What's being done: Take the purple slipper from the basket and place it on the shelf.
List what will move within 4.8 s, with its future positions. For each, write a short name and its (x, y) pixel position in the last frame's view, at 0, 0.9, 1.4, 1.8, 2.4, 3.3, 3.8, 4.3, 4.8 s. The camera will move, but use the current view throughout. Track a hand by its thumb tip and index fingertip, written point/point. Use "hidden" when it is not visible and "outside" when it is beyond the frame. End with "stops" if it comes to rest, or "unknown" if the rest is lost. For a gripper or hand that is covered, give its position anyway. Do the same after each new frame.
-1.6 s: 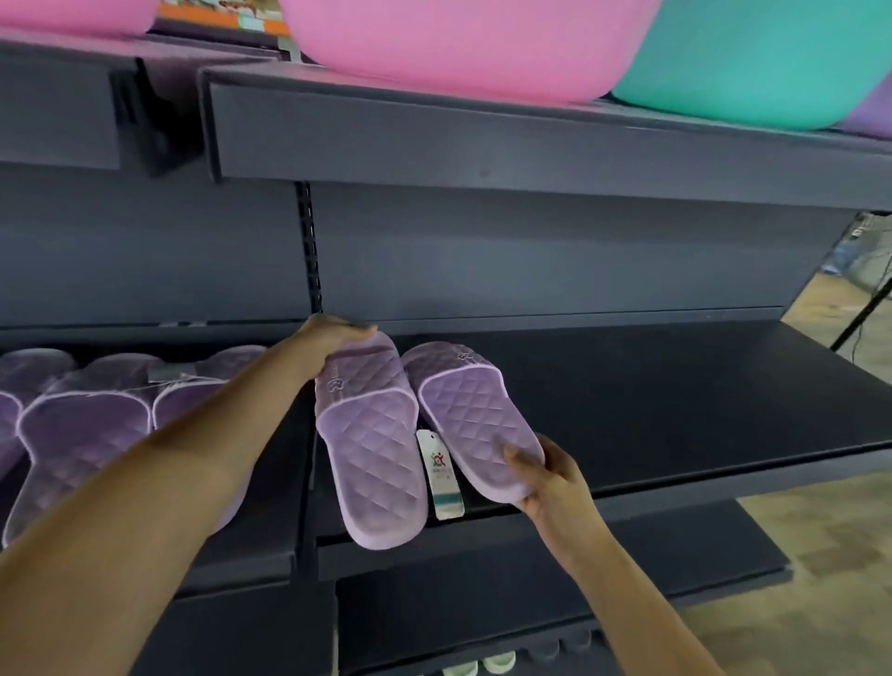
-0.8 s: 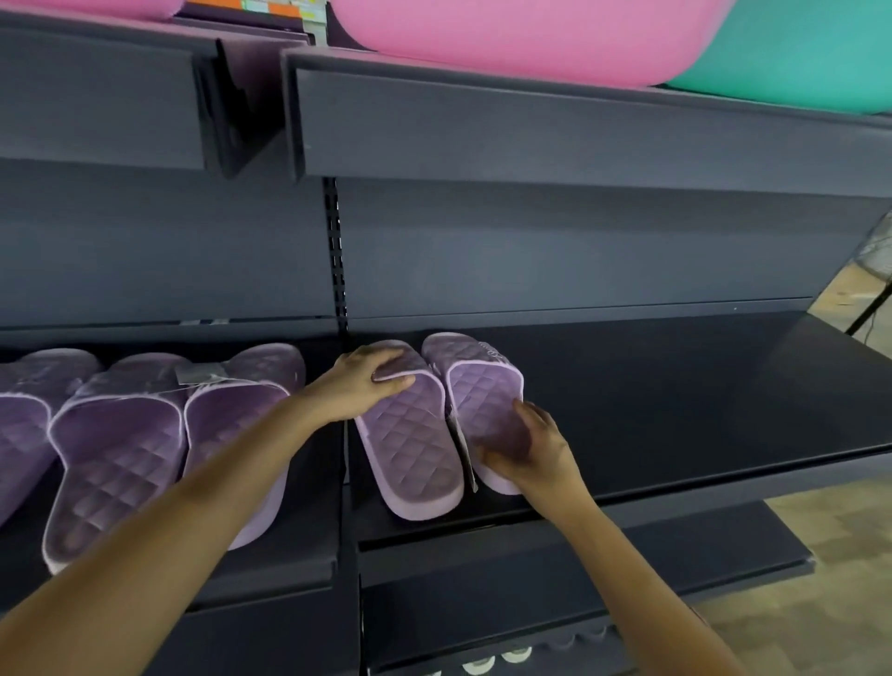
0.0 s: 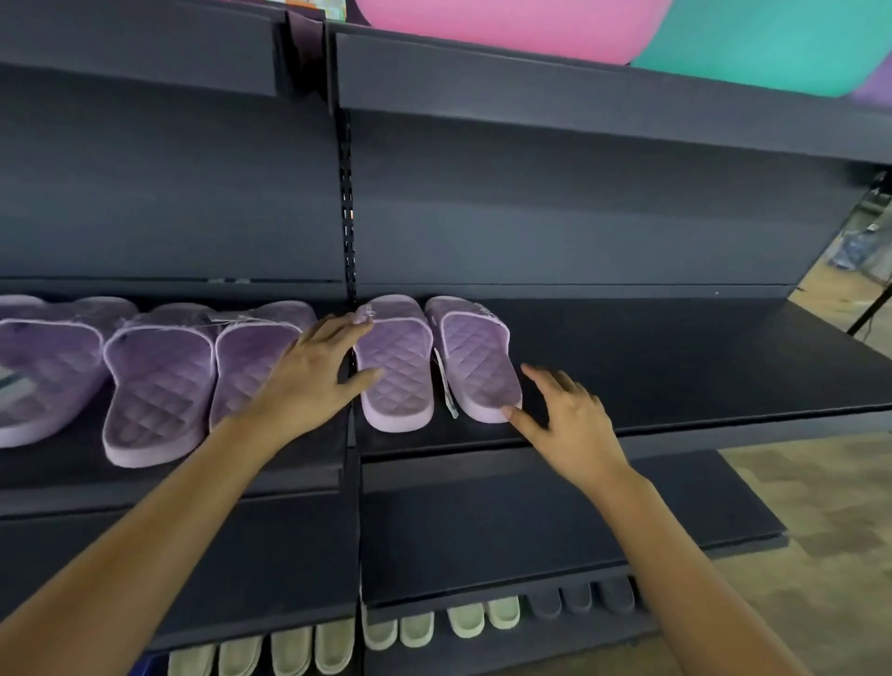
left hand: (379, 371)/(371, 318) outside unknown
right hand: (505, 405)/(520, 362) outside/(346, 670) unknown

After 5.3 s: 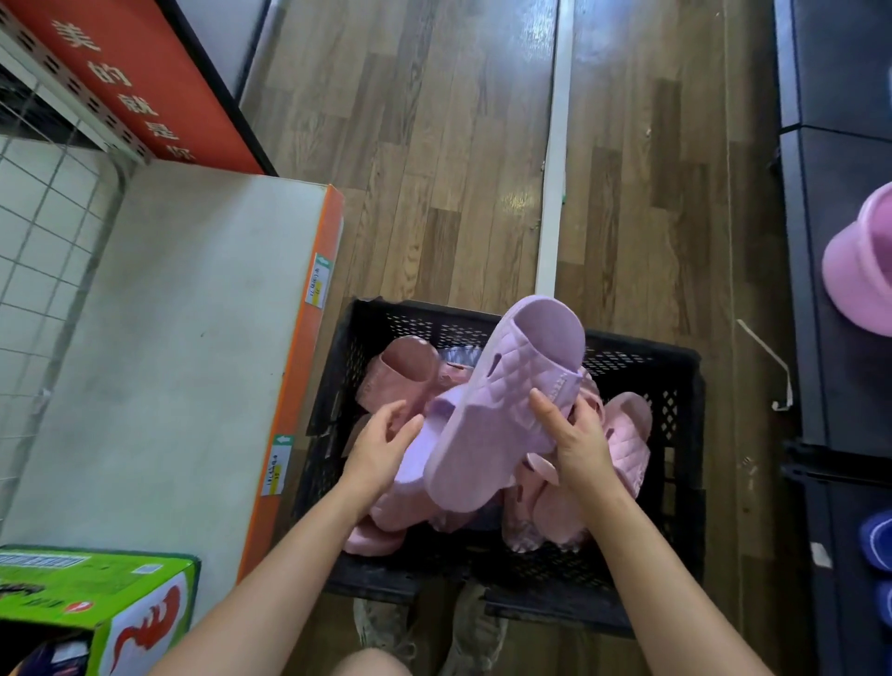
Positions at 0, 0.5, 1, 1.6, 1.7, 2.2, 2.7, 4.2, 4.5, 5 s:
purple quilted slipper: (418, 463) (460, 452) (453, 444) (467, 442) (492, 440) hidden hidden hidden hidden hidden
purple quilted slipper: (505, 401) (546, 439) (561, 453) hidden hidden hidden hidden hidden hidden hidden
left hand: (421, 412)/(410, 400) (468, 406)/(461, 428) (456, 418)/(450, 419) (635, 423)/(527, 381) unknown
right hand: (527, 393)/(522, 376) (564, 420)/(562, 409) (586, 433)/(580, 418) outside unknown

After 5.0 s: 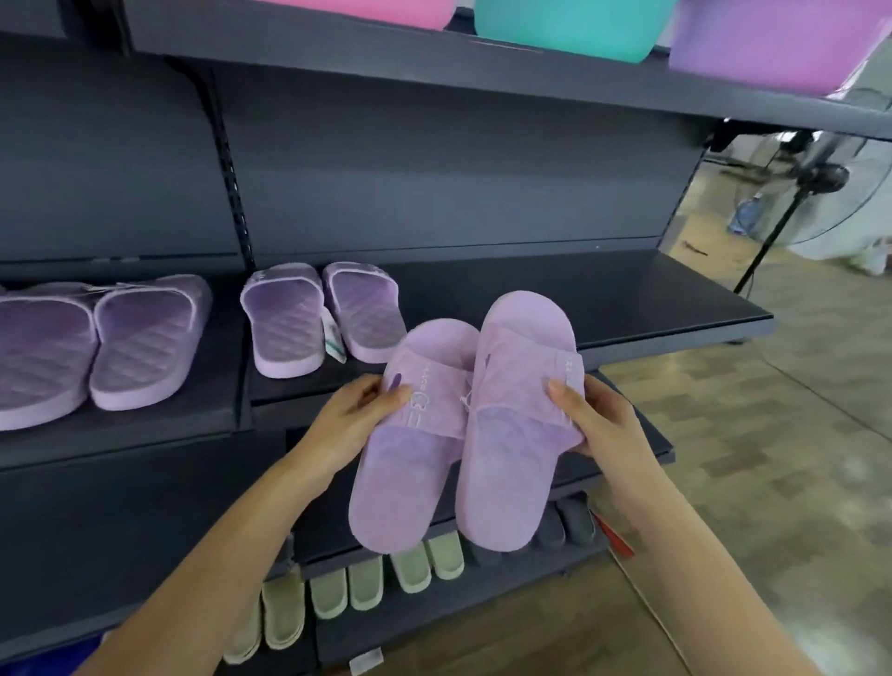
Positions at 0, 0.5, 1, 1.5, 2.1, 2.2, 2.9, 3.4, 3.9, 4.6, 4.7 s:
purple quilted slipper: (413, 435) (469, 343) (453, 315) (450, 314) (449, 309) (449, 309) (449, 309) hidden hidden hidden hidden
purple quilted slipper: (519, 418) (552, 312) (510, 285) (493, 285) (513, 278) (513, 278) hidden hidden hidden hidden hidden
left hand: (413, 385)/(398, 400) (461, 290)/(459, 307) (436, 267)/(443, 278) (444, 287)/(432, 266) (432, 335)/(416, 299) (434, 354)/(410, 318) outside unknown
right hand: (540, 380)/(540, 386) (575, 269)/(558, 293) (508, 257)/(509, 266) (513, 290)/(504, 274) (544, 322)/(538, 290) (545, 336)/(536, 301) (305, 555)/(262, 488) unknown

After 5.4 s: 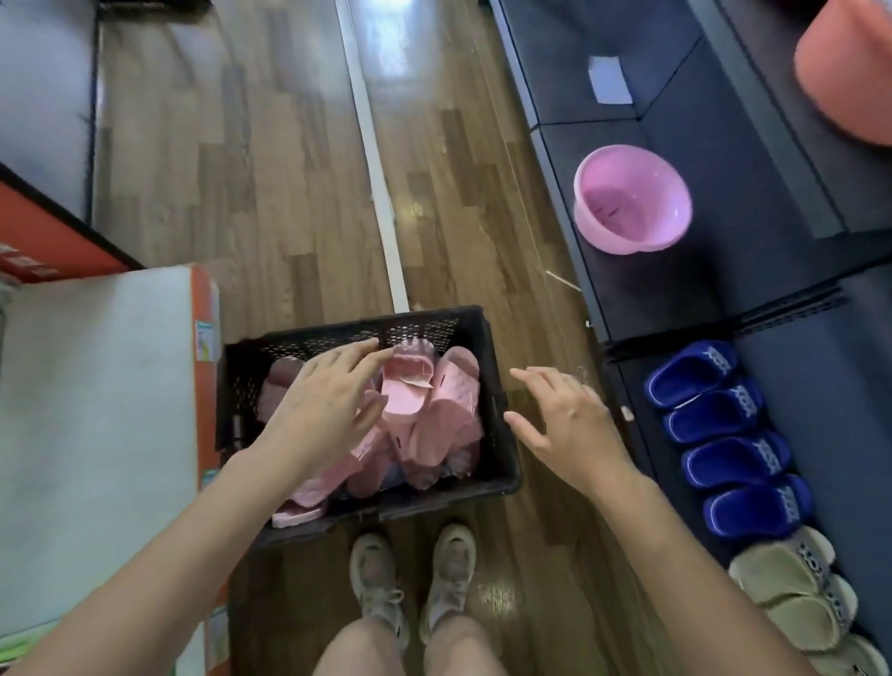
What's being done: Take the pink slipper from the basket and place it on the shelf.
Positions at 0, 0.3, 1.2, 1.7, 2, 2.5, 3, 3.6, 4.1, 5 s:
pink quilted slipper: (404, 383) (404, 383) (404, 390) (389, 403) (374, 424) (354, 415) (321, 431) (627, 359) hidden hidden
pink quilted slipper: (445, 407) (445, 407) (443, 407) (439, 418) (446, 421) (486, 394) (653, 407) hidden hidden hidden
left hand: (385, 397)/(387, 361) (394, 394)/(396, 365) (406, 362)/(398, 368) (390, 400)/(373, 377) (383, 416)/(362, 385) (359, 397)/(333, 348) (322, 408)/(266, 250) unknown
right hand: (507, 410)/(513, 367) (471, 411)/(477, 388) (438, 390)/(482, 377) (434, 403)/(465, 399) (441, 408)/(468, 394) (478, 374)/(507, 344) (642, 361)/(671, 278) unknown

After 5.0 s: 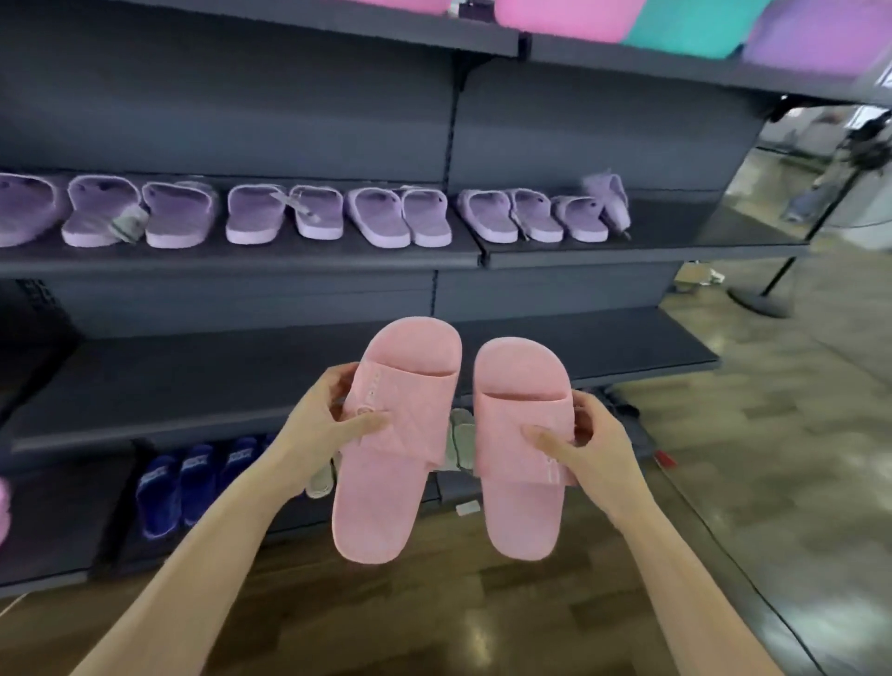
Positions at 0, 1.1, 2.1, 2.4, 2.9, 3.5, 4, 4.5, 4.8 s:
pink quilted slipper: (394, 439) (646, 294) (662, 231) (639, 235) (632, 238) (651, 221) (659, 216) stops
pink quilted slipper: (523, 446) (730, 304) (716, 227) (692, 227) (672, 231) (683, 221) (693, 215) stops
left hand: (400, 410)/(371, 364) (669, 265)/(649, 249) (678, 188)/(660, 199) (652, 187)/(626, 202) (627, 195)/(626, 203) (657, 188)/(647, 182) (693, 204)/(672, 197) (725, 274)/(692, 271) (715, 311)/(673, 304)
right hand: (523, 426)/(548, 390) (742, 285)/(757, 272) (727, 189)/(725, 190) (698, 187)/(695, 200) (676, 193)/(678, 210) (688, 200)/(687, 191) (743, 220)/(732, 211) (784, 273)/(760, 257) (760, 298)/(729, 282)

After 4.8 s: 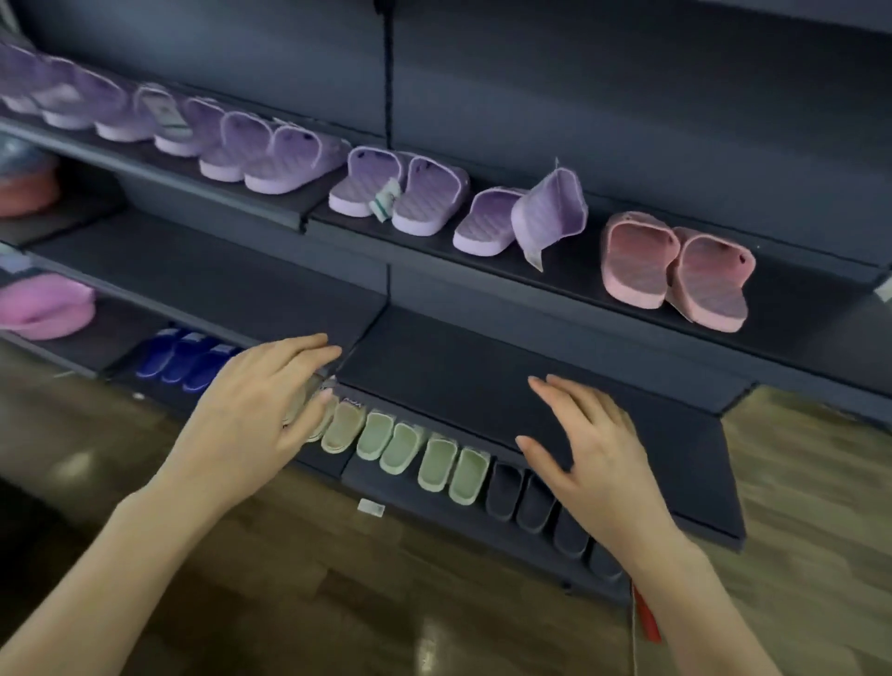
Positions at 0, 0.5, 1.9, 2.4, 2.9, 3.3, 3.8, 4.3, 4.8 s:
left hand: (333, 391)/(335, 356) outside outside outside outside outside outside outside outside
right hand: (523, 430)/(530, 382) (132, 391)/(169, 342) outside outside outside outside outside outside outside

